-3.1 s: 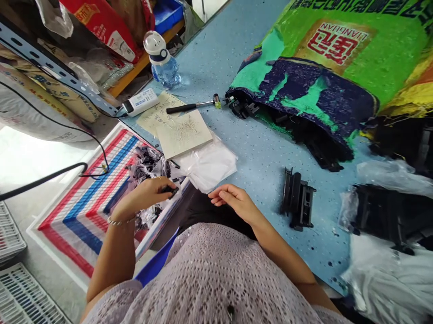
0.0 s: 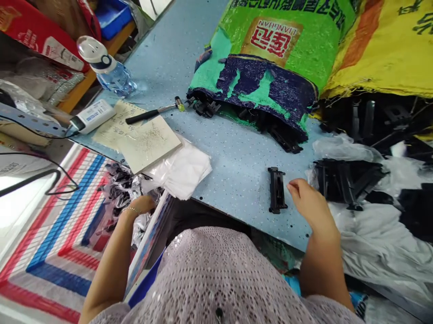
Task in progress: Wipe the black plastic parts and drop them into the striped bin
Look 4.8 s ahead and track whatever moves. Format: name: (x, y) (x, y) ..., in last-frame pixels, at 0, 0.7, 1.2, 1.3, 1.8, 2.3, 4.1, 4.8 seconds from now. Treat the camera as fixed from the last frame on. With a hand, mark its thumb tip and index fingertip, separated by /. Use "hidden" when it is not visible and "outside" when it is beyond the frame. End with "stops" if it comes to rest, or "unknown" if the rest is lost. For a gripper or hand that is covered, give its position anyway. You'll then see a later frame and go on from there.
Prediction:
black plastic part: (276, 190) (246, 166) (212, 155) (203, 154) (188, 162) (193, 177) hidden hidden
clear plastic bag: hidden (194, 172) (190, 174) (188, 177) (183, 178) (185, 173) hidden hidden
right hand: (291, 185)/(286, 181) (246, 179)/(252, 163) (214, 165)/(210, 159) (207, 161)/(202, 157) (197, 174)/(193, 170) (204, 185)/(202, 168) (254, 135)/(254, 130) (250, 113)/(250, 110)

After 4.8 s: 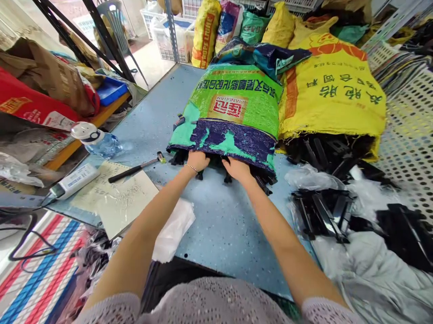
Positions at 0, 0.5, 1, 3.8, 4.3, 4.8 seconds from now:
black plastic part: hidden (205, 182) (205, 223) (250, 205) stops
black plastic part: hidden hidden hidden (196, 216) (210, 233) hidden
black plastic part: hidden hidden hidden (255, 182) (260, 175) (202, 215)
left hand: (207, 158)/(206, 150) (202, 195)/(200, 176) (203, 221)/(205, 204) (195, 206)/(202, 202) (215, 231)/(205, 211) (209, 209)/(206, 202)
right hand: (223, 160)/(224, 157) (230, 176)/(226, 169) (212, 211)/(213, 205) (201, 230)/(207, 235) (265, 182)/(268, 180) (216, 236)/(215, 229)

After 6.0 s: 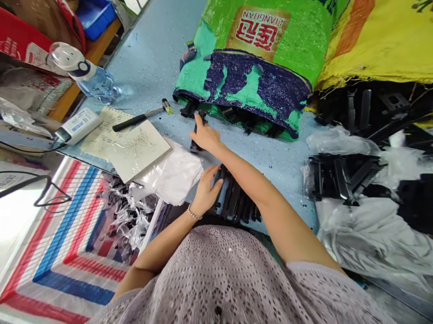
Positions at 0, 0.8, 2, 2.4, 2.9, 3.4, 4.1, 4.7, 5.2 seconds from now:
black plastic part: (198, 131) (211, 175) (202, 176) (205, 164) (180, 165) (181, 178) (113, 223) hidden hidden
black plastic part: (221, 184) (227, 153) (227, 153) (227, 153) (227, 153) (227, 153) (227, 153) (223, 160) (188, 165)
clear plastic bag: hidden hidden hidden (184, 169) (172, 185) (172, 183) (128, 211) hidden hidden
left hand: (218, 179)/(217, 168) (213, 165)/(213, 157) unknown
right hand: (193, 132)/(199, 115) (219, 158)/(218, 175) (207, 192)/(208, 176) (211, 176)/(211, 169) (193, 175)/(187, 171) (197, 186)/(192, 190) (184, 208)/(176, 202) (227, 146)/(218, 148) (194, 173)/(191, 172)

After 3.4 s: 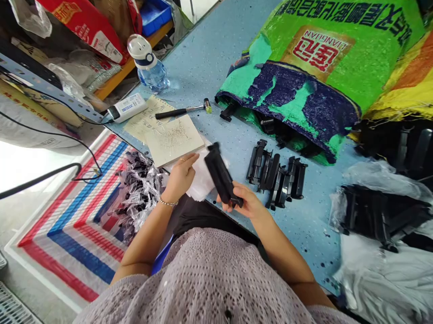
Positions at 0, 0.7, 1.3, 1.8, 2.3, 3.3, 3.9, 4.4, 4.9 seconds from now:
black plastic part: (221, 175) (152, 200) hidden hidden hidden hidden hidden hidden hidden
black plastic part: (271, 172) (271, 172) (271, 172) (271, 172) (271, 172) (271, 172) (259, 170) (247, 155) (245, 164)
black plastic part: (257, 162) (257, 162) (252, 168) (222, 164) (223, 164) (197, 172) (133, 200) hidden hidden
clear plastic bag: (201, 177) (161, 193) hidden hidden hidden hidden hidden hidden hidden
clear plastic bag: hidden hidden hidden (203, 181) (204, 176) (199, 172) (146, 195) hidden hidden
left hand: (190, 167)/(200, 157) (157, 203)/(164, 191) (190, 185)/(191, 188) (209, 170)/(206, 171) (193, 173)/(202, 171) (207, 209)/(218, 197) (121, 208)/(128, 197) (170, 194)/(167, 200) (210, 169)/(208, 171)
right hand: (231, 186)/(221, 189) (218, 204)/(208, 196) (261, 154)/(250, 155) (230, 173)/(224, 171) (228, 176)/(225, 175) (218, 200)/(210, 187) (271, 168)/(262, 160) (252, 169)/(246, 163) (248, 179)/(245, 172)

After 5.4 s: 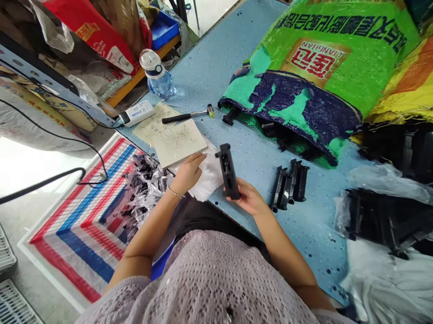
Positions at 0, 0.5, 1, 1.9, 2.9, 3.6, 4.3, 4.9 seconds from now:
black plastic part: (300, 182) (300, 182) (300, 182) (300, 182) (300, 182) (300, 182) (300, 182) (275, 174)
black plastic part: (228, 171) (215, 170) hidden hidden hidden hidden hidden hidden
black plastic part: (281, 189) (281, 189) (282, 190) (252, 171) (232, 181) (149, 203) hidden hidden
clear plastic bag: hidden hidden hidden (213, 175) (211, 167) (161, 196) hidden hidden
left hand: (196, 168)/(207, 158) (216, 200)/(233, 187) unknown
right hand: (231, 186)/(226, 179) (224, 185)/(223, 180) (286, 190)/(282, 183) (247, 181)/(241, 176) (233, 192)/(224, 186) (225, 197)/(220, 191) (304, 176)/(308, 182) (270, 182)/(262, 179)

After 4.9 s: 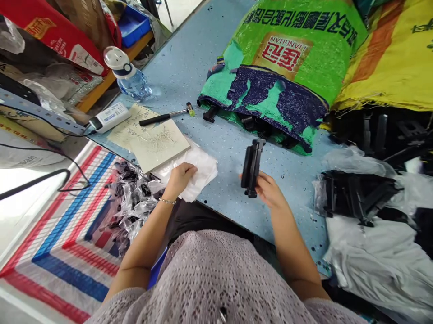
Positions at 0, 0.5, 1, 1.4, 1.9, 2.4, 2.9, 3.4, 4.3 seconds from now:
black plastic part: (252, 167) (212, 182) (204, 170) (142, 209) hidden hidden hidden hidden hidden
black plastic part: (210, 114) (210, 114) (210, 114) (210, 114) (210, 114) (213, 111) (223, 147) (228, 159) (237, 184)
clear plastic bag: (199, 174) (193, 176) (201, 168) (153, 200) hidden hidden hidden hidden hidden
left hand: (195, 169)/(195, 173) (180, 170)/(190, 157) (210, 203)/(222, 188) (154, 204)/(159, 197) (147, 180)/(145, 181) (218, 120)/(215, 115) (228, 156)/(223, 145) (230, 166)/(226, 147) (237, 155)/(239, 155)
right hand: (252, 175)/(245, 173) (215, 186)/(208, 194) (211, 183)/(213, 179) (203, 197)/(199, 192) (223, 184)/(221, 182) (270, 119)/(276, 108) (253, 132)/(251, 128) (248, 149)/(242, 157) (254, 170)/(255, 160)

